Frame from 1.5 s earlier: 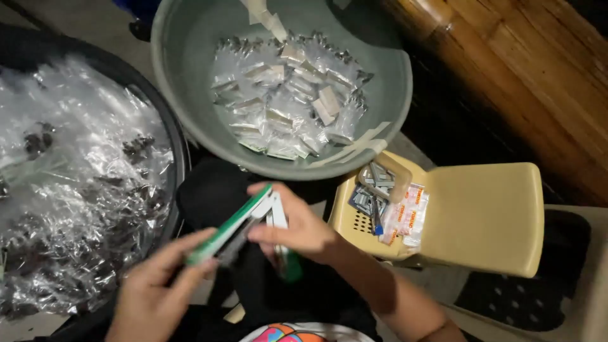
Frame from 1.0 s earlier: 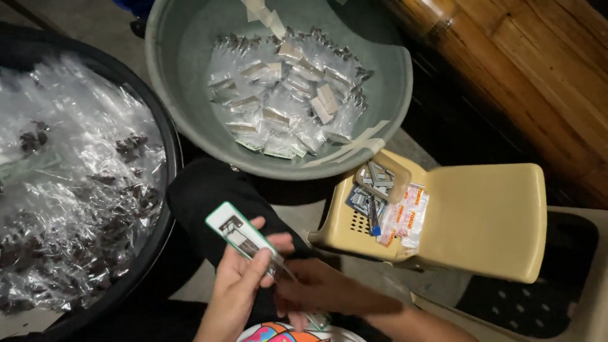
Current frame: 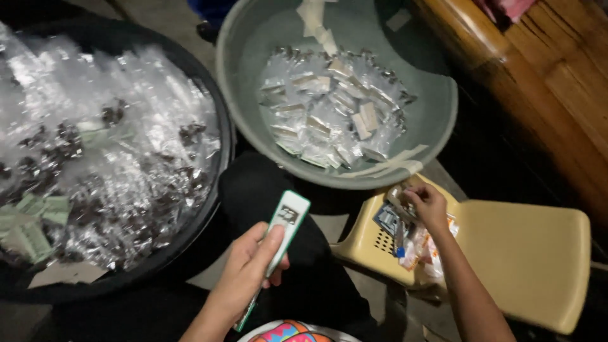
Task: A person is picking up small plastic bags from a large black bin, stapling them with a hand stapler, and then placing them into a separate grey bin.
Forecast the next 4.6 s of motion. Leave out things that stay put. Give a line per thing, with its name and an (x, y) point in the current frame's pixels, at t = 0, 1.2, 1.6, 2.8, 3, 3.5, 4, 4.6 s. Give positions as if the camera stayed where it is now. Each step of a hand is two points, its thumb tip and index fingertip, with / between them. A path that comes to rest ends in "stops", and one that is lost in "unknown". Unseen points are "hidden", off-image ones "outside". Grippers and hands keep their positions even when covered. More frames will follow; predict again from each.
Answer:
green and white stapler: (277, 242) (304, 248) (295, 254) (220, 108) (199, 77) (205, 81) (172, 91) (185, 73)
strip of staples: hidden (370, 221) (310, 230) hidden hidden hidden hidden hidden
bunch of small plastic bags with a card label: (103, 139) (103, 139) (103, 139) (103, 139) (103, 139) (87, 122) (88, 132) (109, 142)
left hand: (280, 229)/(287, 247) (301, 258)/(315, 226) (296, 264)/(312, 229) (140, 141)/(120, 99) (97, 131)/(67, 126) (71, 130)/(50, 112) (73, 145)/(25, 105) (107, 146)/(80, 136)
right hand: (407, 192)/(409, 191) (373, 230)/(374, 219) (331, 246)/(314, 242) (232, 75)/(198, 69) (218, 35)/(187, 39) (194, 65)/(192, 63) (137, 122)/(150, 92) (147, 45)/(159, 37)

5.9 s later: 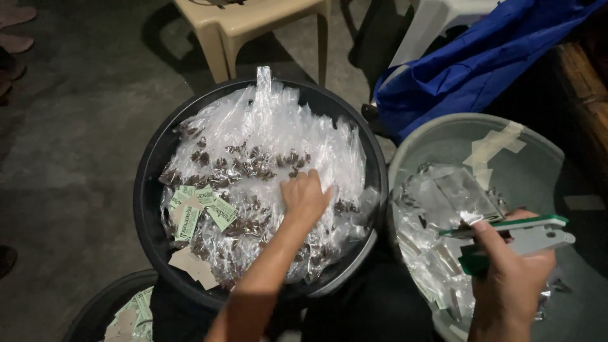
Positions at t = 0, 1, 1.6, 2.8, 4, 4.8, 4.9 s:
green and white stapler: (508, 240) (394, 257) (439, 250) (411, 209) (380, 205) (394, 225) (406, 225)
bunch of small plastic bags with a card label: (456, 198) (338, 259) (368, 280) (355, 262) (352, 257) (342, 234) (347, 232)
left hand: (333, 185)/(315, 185) (324, 198)/(317, 217) (356, 264)/(377, 273) (360, 251)/(363, 243) (352, 255)/(347, 241) (342, 241)/(318, 216) (348, 259)/(314, 208)
right hand: (476, 222)/(504, 224) (358, 257)/(373, 245) (380, 247)/(412, 238) (381, 185)/(398, 212) (369, 183)/(374, 206) (359, 226)/(377, 218) (363, 227)/(381, 219)

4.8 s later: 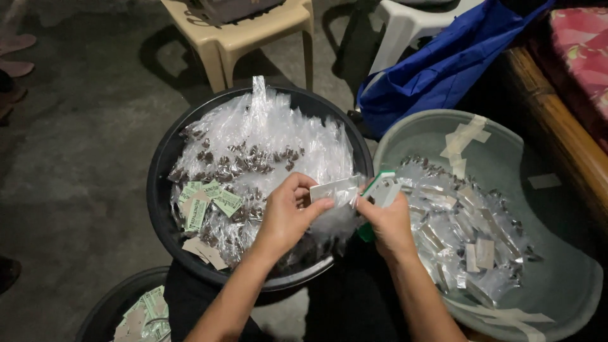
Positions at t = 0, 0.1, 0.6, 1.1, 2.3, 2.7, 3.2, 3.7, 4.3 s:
green and white stapler: (379, 195) (389, 194) (349, 216) (357, 208) (380, 200) (373, 206) (381, 208) (406, 183) hidden
bunch of small plastic bags with a card label: (335, 201) (340, 199) (328, 210) (324, 206) (329, 220) (336, 213) (330, 219) (356, 224) (512, 147)
left hand: (336, 206)/(315, 188) (342, 220)/(311, 182) (319, 215)/(317, 182) (317, 219)/(323, 182) (331, 216)/(331, 207) (335, 217)/(327, 207) (344, 235)/(332, 186) (344, 264)/(342, 243) (284, 257)/(289, 244)
right hand: (350, 199)/(364, 191) (353, 198)/(368, 191) (341, 212)/(345, 204) (336, 209)/(349, 202) (352, 213)/(362, 200) (353, 217)/(361, 202) (352, 222)/(362, 209) (389, 198)/(397, 181) (493, 185)/(498, 176)

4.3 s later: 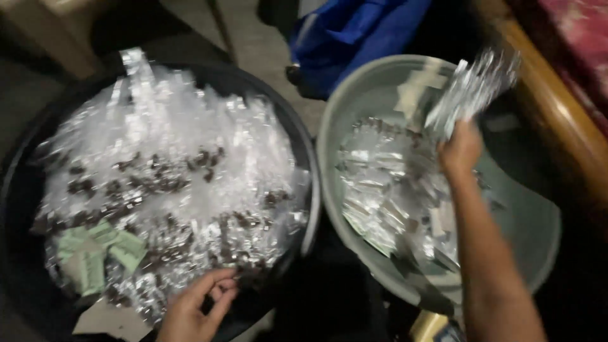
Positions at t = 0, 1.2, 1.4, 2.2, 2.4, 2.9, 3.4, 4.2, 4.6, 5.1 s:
green and white stapler: hidden (225, 209) (248, 207) (306, 177) (293, 165) (278, 206) (306, 217) (307, 175) (320, 167) (255, 183)
bunch of small plastic bags with a card label: hidden (159, 247) (197, 244) (251, 206) (227, 176) (177, 244) (204, 246) (243, 178) (263, 165) (203, 193)
green paper label: hidden (178, 253) (193, 263) (203, 281) stops
left hand: (227, 291)/(230, 272) (139, 258)/(146, 255) (170, 244)/(171, 247) (154, 95)/(155, 106) (144, 109)/(141, 130) (179, 249)/(157, 225) (222, 241)/(195, 222) (196, 154)/(208, 142) (178, 114)/(183, 123) (176, 215)/(163, 209)
right hand: (452, 141)/(457, 130) (209, 245)/(220, 216) (223, 228)/(235, 211) (275, 189)/(282, 176) (255, 177)/(268, 156) (222, 211)/(237, 199) (260, 188)/(278, 175) (267, 189)/(286, 166) (285, 173)/(295, 161) (232, 190)/(236, 176)

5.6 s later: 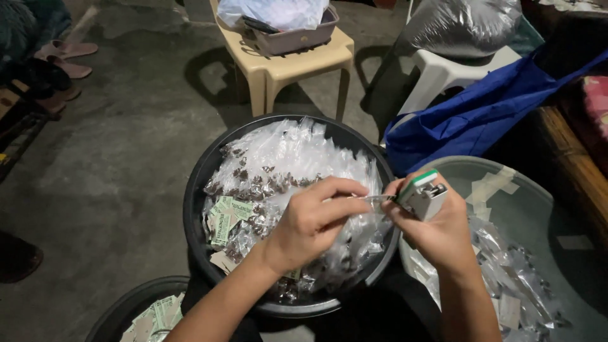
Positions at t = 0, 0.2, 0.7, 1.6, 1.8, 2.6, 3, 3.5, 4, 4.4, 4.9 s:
green and white stapler: (421, 195) (422, 200) (381, 186) (411, 199) (413, 198) (397, 195) (417, 202) (408, 216) (403, 227) (383, 198) (408, 210)
bunch of small plastic bags with a card label: (371, 209) (361, 214) (354, 231) (370, 195) (369, 196) (353, 190) (364, 195) (361, 205) (358, 230) (335, 195) (361, 217)
left hand: (357, 209)/(371, 203) (354, 223)/(362, 202) (353, 223)/(353, 217) (278, 127)/(285, 124) (256, 141)/(259, 137) (289, 134)/(291, 131) (330, 161)/(338, 145) (345, 176)/(344, 176) (323, 158)/(320, 168) (343, 222)/(341, 218) (367, 205)/(372, 197)
right hand: (379, 206)/(397, 194) (378, 205)/(397, 196) (376, 166)/(381, 189) (386, 199)/(400, 194) (386, 200)/(400, 194) (372, 197)/(384, 189) (383, 203)/(398, 194) (381, 218)/(390, 213) (375, 231)/(387, 218) (351, 205)/(363, 197) (375, 215)/(390, 203)

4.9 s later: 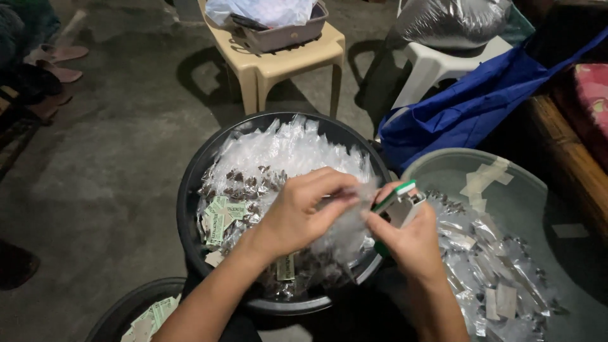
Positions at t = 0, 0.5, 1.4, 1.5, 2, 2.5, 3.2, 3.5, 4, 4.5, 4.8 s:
green and white stapler: (397, 206) (392, 207) (377, 182) (379, 186) (382, 187) (371, 192) (405, 201) (390, 229) (357, 239) (379, 229) (385, 238)
bunch of small plastic bags with a card label: (350, 215) (343, 228) (344, 232) (343, 236) (346, 234) (344, 240) (335, 224) (345, 224) (336, 228) (342, 230) (348, 232)
left hand: (354, 202)/(359, 195) (348, 228)/(357, 208) (349, 227)/(346, 207) (346, 227)/(343, 212) (351, 227)/(348, 217) (352, 233)/(345, 221) (331, 224)/(317, 208) (344, 219)/(320, 209) (341, 252)/(321, 197) (336, 235)/(333, 216) (348, 235)/(327, 169)
right hand: (364, 213)/(379, 200) (357, 213)/(373, 198) (367, 162)/(372, 183) (370, 164)/(374, 186) (370, 170)/(378, 186) (361, 170)/(366, 189) (373, 192)/(387, 191) (360, 228)/(373, 217) (344, 239)/(351, 230) (361, 234)/(367, 223) (366, 242)/(375, 231)

